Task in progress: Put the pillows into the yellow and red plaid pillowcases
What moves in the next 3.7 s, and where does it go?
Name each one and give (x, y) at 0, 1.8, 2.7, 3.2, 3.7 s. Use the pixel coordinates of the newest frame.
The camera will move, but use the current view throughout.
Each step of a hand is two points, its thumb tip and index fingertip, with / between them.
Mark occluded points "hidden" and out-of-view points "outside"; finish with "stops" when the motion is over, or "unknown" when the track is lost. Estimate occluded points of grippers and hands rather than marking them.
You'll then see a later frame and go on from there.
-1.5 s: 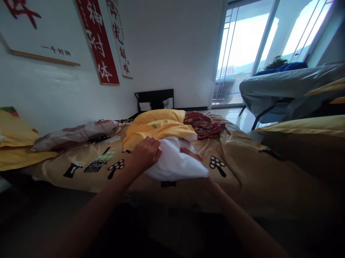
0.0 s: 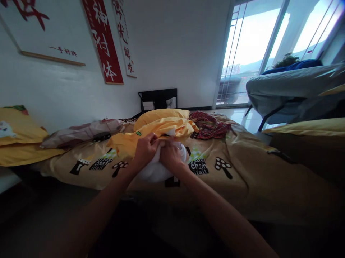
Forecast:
white pillow: (161, 162) (181, 130) (167, 138) (183, 131) (199, 131)
yellow cartoon pillowcase: (154, 131) (217, 92) (184, 150) (192, 146) (200, 112)
left hand: (160, 141)/(158, 143) (150, 77)/(146, 81) (146, 151)/(144, 155) (154, 125)/(154, 131) (159, 115)/(158, 122)
right hand: (163, 152)/(163, 153) (171, 100)/(173, 93) (181, 148)/(180, 142) (168, 154)/(163, 151) unknown

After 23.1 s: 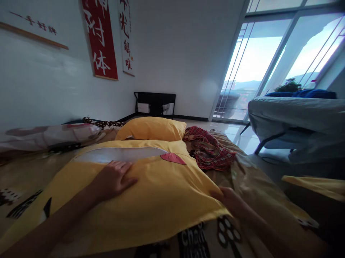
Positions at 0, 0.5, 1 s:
yellow cartoon pillowcase: (135, 190) (133, 196) (129, 198)
left hand: (138, 179)/(134, 169) (132, 173)/(130, 176) (130, 173)/(129, 174)

